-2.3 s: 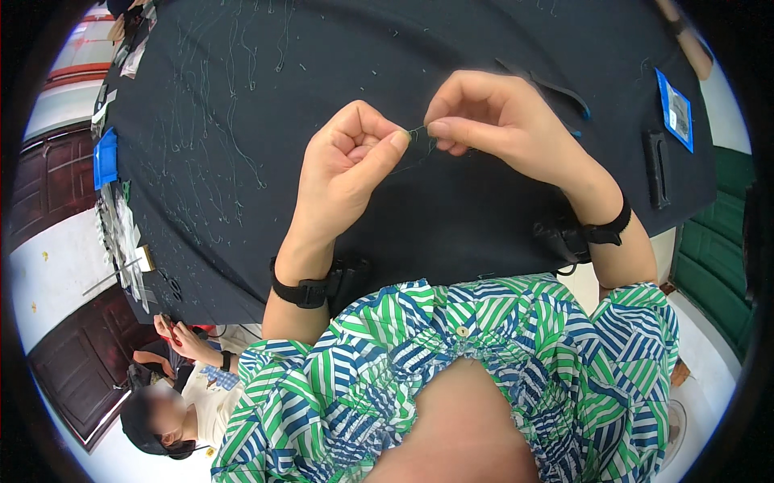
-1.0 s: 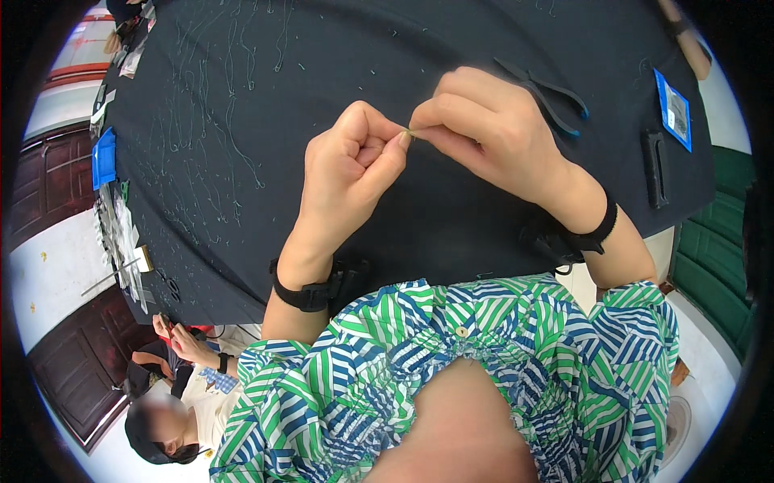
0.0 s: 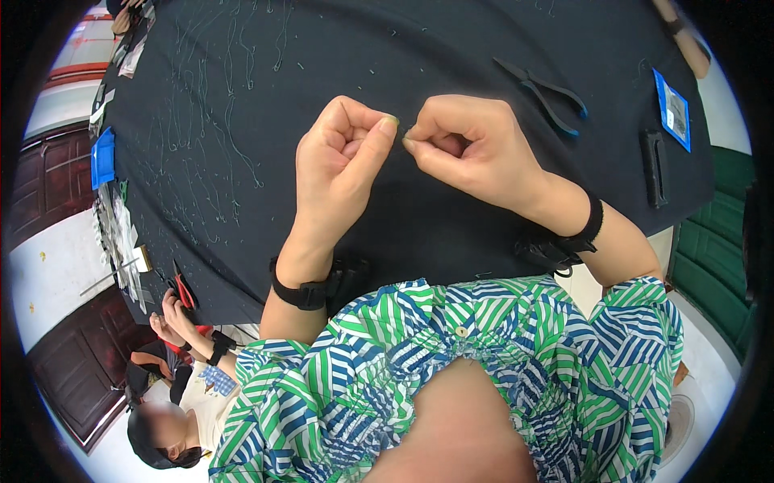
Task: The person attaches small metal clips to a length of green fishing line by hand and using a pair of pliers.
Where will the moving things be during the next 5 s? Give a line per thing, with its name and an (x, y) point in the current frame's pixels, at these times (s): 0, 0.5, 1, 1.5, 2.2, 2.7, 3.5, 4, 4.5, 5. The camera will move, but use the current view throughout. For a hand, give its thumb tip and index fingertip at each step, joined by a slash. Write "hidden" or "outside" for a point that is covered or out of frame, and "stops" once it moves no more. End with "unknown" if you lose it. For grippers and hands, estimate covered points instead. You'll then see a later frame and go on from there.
left hand: (389, 123)/(385, 129) (406, 144)/(395, 146) (403, 137)/(392, 143) (390, 121)/(387, 126) (375, 111)/(380, 123) (381, 112)/(384, 126) (391, 121)/(399, 130) (387, 118)/(393, 129) (390, 119)/(395, 125) (380, 110)/(384, 122)
right hand: (421, 150)/(431, 146) (424, 136)/(427, 126) (415, 126)/(424, 131) (420, 148)/(431, 147) (420, 149)/(424, 116) (423, 146)/(427, 126) (420, 140)/(430, 133) (428, 128)/(436, 113) (424, 142)/(431, 131) (434, 136)/(435, 128)

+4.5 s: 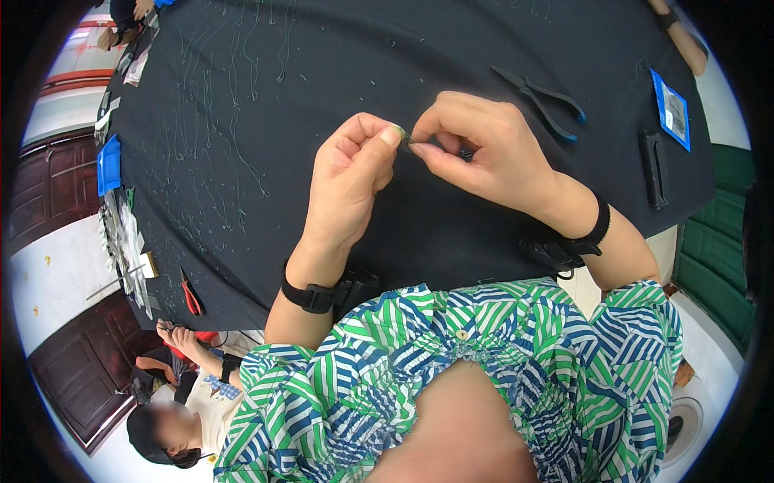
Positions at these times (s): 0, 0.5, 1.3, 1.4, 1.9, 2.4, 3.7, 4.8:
green fishing line with small metal hooks: (408, 139) (404, 135) (408, 122) (406, 118) (403, 105) (435, 93) (454, 60) (441, 86)
left hand: (391, 130)/(396, 136) (382, 121)/(385, 133) (388, 125)/(390, 130) (380, 118)/(385, 126) (387, 99)/(388, 104) (423, 76)/(427, 84) (410, 76)/(405, 98) (415, 88)/(418, 94)
right hand: (424, 152)/(431, 141) (434, 146)/(435, 138) (433, 129)/(434, 116) (438, 125)/(443, 115) (467, 88)/(465, 78) (454, 118)/(467, 110) (500, 47)/(491, 59) (468, 85)/(446, 88)

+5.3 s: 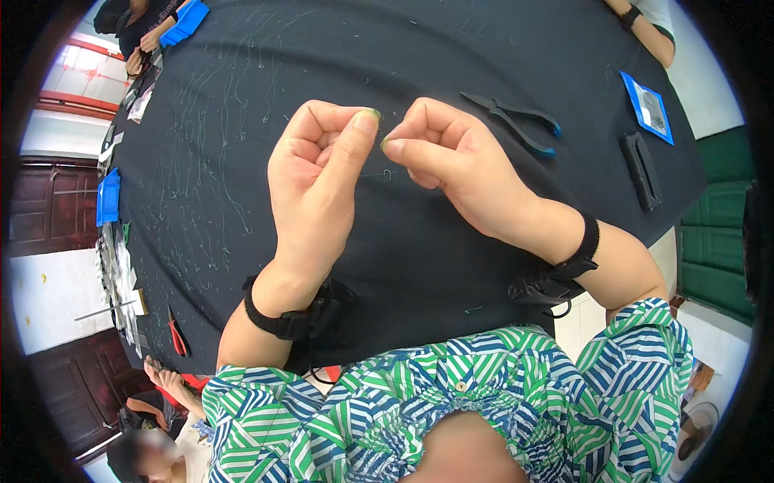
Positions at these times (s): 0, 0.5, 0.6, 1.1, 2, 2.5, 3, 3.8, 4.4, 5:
green fishing line with small metal hooks: (381, 129) (382, 123) (379, 123) (389, 117) (373, 106) (397, 117) (396, 117) (396, 118) (413, 118) (405, 120)
left hand: (363, 123)/(364, 125) (365, 120)/(367, 119) (365, 120)/(367, 118) (366, 121)/(372, 120) (354, 111)/(355, 109) (383, 128)/(382, 128) (377, 124)/(376, 123) (380, 125)/(374, 122) (402, 139)/(392, 132) (392, 130)/(384, 128)
right hand: (391, 146)/(392, 148) (394, 138)/(397, 139) (393, 143)/(396, 142) (390, 135)/(391, 136) (397, 123)/(398, 115) (409, 117)/(412, 103) (403, 132)/(407, 136) (405, 132)/(410, 142) (420, 109)/(421, 105) (419, 137)/(424, 124)

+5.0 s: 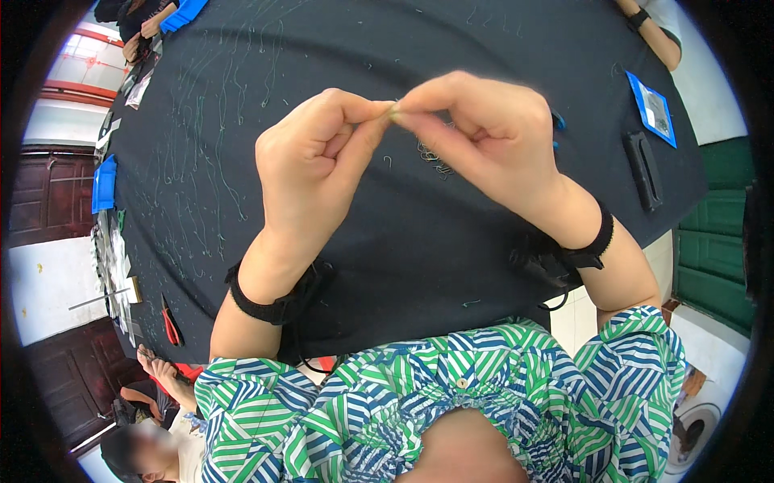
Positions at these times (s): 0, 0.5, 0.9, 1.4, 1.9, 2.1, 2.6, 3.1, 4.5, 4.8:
green fishing line with small metal hooks: (395, 109) (396, 108) (397, 110) (404, 111) (338, 102) (337, 98) (352, 80) (341, 78) (408, 4) (410, 8)
black pliers with blue-tipped handles: (558, 122) (558, 122) (558, 122) (558, 122) (558, 122) (558, 122) (502, 108) (411, 85) (593, 8) (609, 14)
left hand: (382, 119)/(373, 117) (382, 119)/(370, 117) (387, 120)/(378, 118) (392, 119)/(381, 115) (315, 89)/(328, 87) (319, 87)/(332, 94) (341, 83)/(350, 79) (332, 83)/(336, 87) (300, 68)/(305, 74) (303, 69)/(307, 70)
right hand: (410, 127)/(416, 114) (397, 119)/(396, 123) (409, 127)/(415, 113) (398, 127)/(395, 138) (403, 228)/(405, 220) (425, 197)/(433, 187) (523, 131)/(541, 121) (459, 116)/(473, 94) (594, 24)/(605, 21) (606, 26)/(616, 27)

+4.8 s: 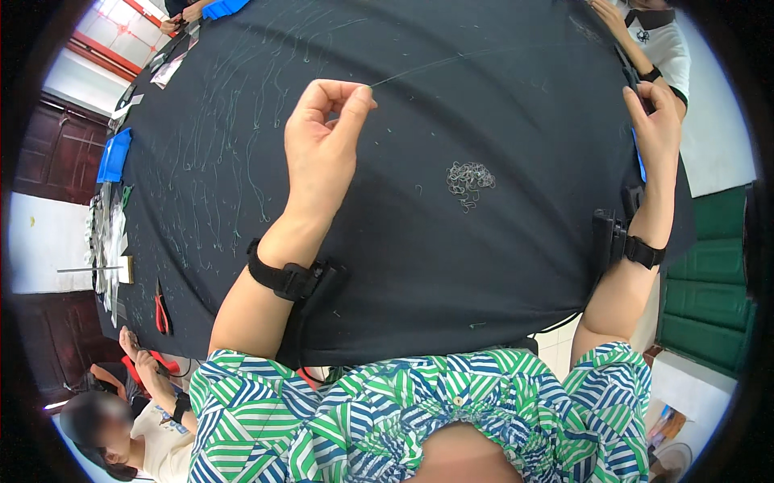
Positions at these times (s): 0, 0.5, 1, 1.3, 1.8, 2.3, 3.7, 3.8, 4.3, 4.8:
green fishing line with small metal hooks: (466, 56) (424, 101) (451, 157) (452, 159) (483, 127) (474, 145) (493, 149) (490, 155) (487, 168) (324, 211)
black pliers with blue-tipped handles: (631, 77) (526, 143) (503, 148) stops
left hand: (368, 94)/(369, 95) (337, 87)/(344, 87) (435, 162)/(433, 155) (437, 163)/(433, 157) (436, 158)/(437, 155) (432, 166)/(430, 166) (442, 144)/(475, 131) (468, 147)/(487, 142) (471, 201)/(464, 196) (205, 220)/(206, 212)
right hand: (627, 89)/(636, 90) (544, 166)/(551, 154) (457, 170)/(447, 153) (469, 171)/(472, 171) (525, 122)/(519, 122) (528, 127)/(523, 129) (508, 163)/(505, 160) (506, 166)/(504, 162) (498, 156)/(495, 154) (474, 201)/(481, 194)

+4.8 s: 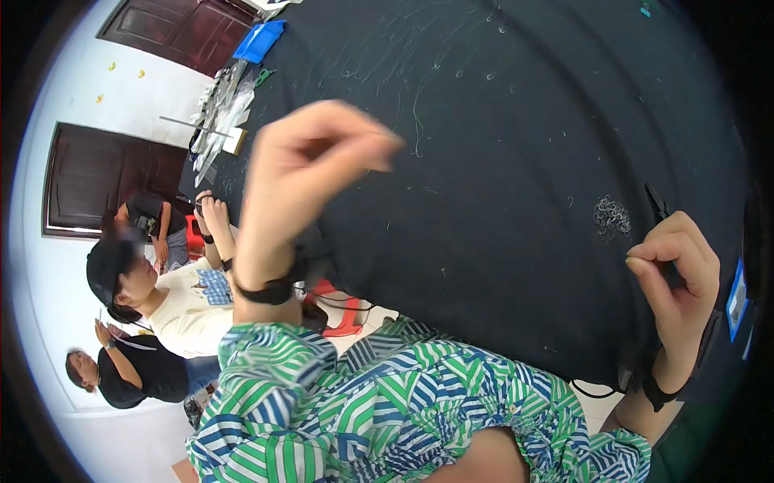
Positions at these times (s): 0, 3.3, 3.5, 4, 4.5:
green fishing line with small metal hooks: (514, 199) (649, 179) (690, 194) (688, 171) (683, 169)
right hand: (632, 259)/(642, 257) (657, 183)/(661, 176) (662, 184)/(667, 181) (668, 185)/(671, 179) (668, 190)/(671, 180)

